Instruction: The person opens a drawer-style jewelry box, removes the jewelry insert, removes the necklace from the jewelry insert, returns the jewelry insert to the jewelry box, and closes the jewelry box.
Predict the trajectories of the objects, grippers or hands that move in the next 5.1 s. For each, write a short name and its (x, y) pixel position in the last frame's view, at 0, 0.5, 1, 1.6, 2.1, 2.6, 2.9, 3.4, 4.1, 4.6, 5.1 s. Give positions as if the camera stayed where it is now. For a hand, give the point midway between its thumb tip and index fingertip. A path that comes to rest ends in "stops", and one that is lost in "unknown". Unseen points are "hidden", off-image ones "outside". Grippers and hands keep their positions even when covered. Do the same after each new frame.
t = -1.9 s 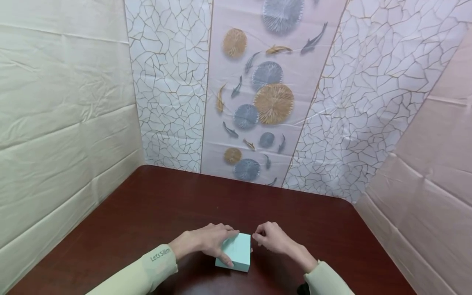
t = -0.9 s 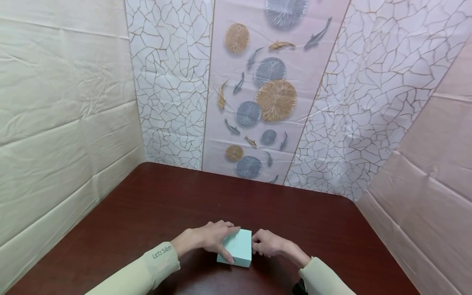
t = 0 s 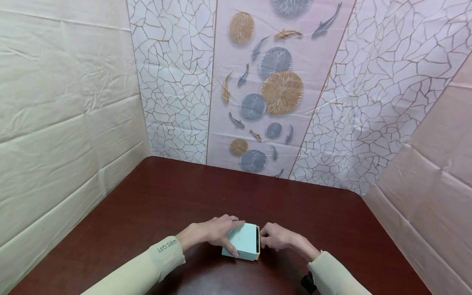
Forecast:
mint drawer-style jewelry box: (241, 241) (243, 241) (245, 242) (247, 242) (249, 242) (251, 242) stops
black square jewelry insert: (257, 240) (257, 240) (257, 240) (257, 240) (257, 240) (257, 240) (257, 240) (257, 240) (268, 241) stops
left hand: (247, 236) (247, 237) (247, 237) (247, 237) (247, 237) (247, 236) (246, 236) (246, 237) (268, 241) stops
right hand: (266, 242) (270, 242) (272, 242) (277, 243) (282, 245) (285, 244) (287, 244) (287, 243) (279, 238) (277, 236) (275, 231)

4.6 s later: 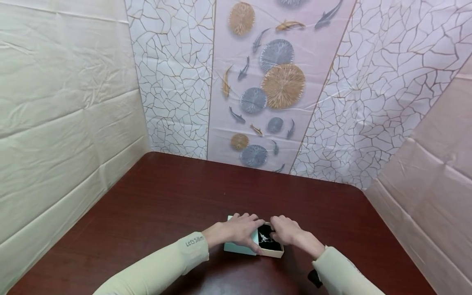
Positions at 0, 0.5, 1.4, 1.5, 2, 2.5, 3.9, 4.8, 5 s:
black square jewelry insert: (268, 238) (269, 237) (273, 235) (273, 234) (277, 233) (283, 226) (296, 177) (307, 182) (311, 185)
silver pendant necklace: (265, 238) (265, 237) (269, 235) (270, 234) (274, 233) (281, 226) (294, 176) (305, 179) (309, 183)
left hand: (268, 236) (268, 237) (267, 236) (267, 236) (265, 238) (265, 239) (285, 216) (307, 182) (309, 186)
right hand: (278, 231) (276, 227) (280, 222) (281, 222) (285, 220) (291, 215) (310, 174) (323, 178) (325, 173)

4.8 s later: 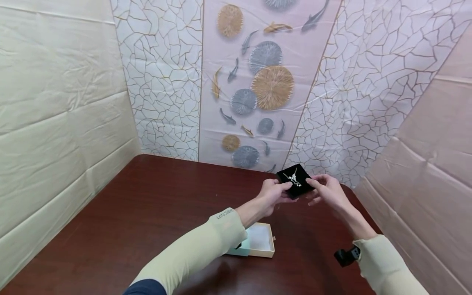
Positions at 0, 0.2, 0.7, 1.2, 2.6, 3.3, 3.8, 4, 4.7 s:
black square jewelry insert: (296, 181) (299, 184) (303, 193) (302, 197) (310, 207) (306, 210) (301, 209) (299, 208) (289, 202)
silver pendant necklace: (294, 179) (297, 182) (297, 184) (297, 187) (313, 180) (319, 178) (326, 176) (325, 179) (318, 192)
left hand: (296, 181) (299, 185) (306, 191) (304, 194) (307, 206) (298, 204) (294, 204) (292, 203) (286, 202)
right hand: (312, 177) (314, 173) (304, 180) (305, 191) (326, 176) (328, 171) (333, 170) (333, 172) (331, 190)

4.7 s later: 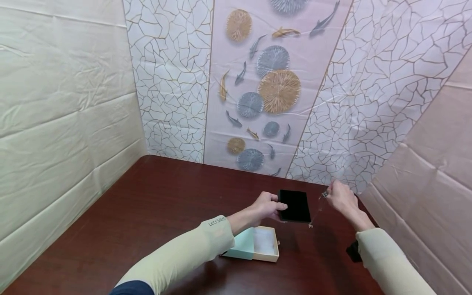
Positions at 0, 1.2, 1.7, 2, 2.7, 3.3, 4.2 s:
silver pendant necklace: (324, 197) (314, 220) (315, 220) (315, 221) (314, 222) stops
right hand: (337, 195) (322, 214) (325, 216) (327, 216) (328, 217) (332, 215) (315, 195)

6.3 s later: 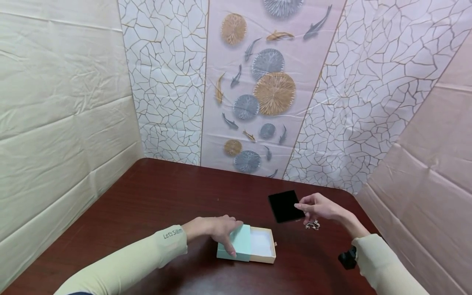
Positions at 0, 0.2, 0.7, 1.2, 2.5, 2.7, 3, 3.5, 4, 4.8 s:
black square jewelry insert: (286, 206) (285, 208) (283, 211) (280, 218) (278, 232) (277, 233) (276, 236) (270, 238) (268, 237) (263, 239)
right hand: (301, 209) (299, 210) (298, 213) (296, 219) (295, 233) (292, 235) (290, 237) (284, 239) (282, 239) (275, 242)

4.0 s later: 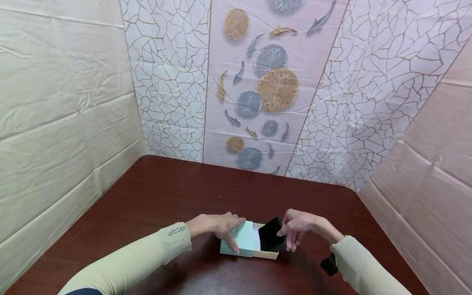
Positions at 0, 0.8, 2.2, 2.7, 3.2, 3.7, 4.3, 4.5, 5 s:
black square jewelry insert: (271, 234) (266, 236) (263, 239) stops
right hand: (285, 236) (278, 239) (272, 232) (280, 238) (281, 239) (282, 243) (283, 243) (281, 241) (276, 240)

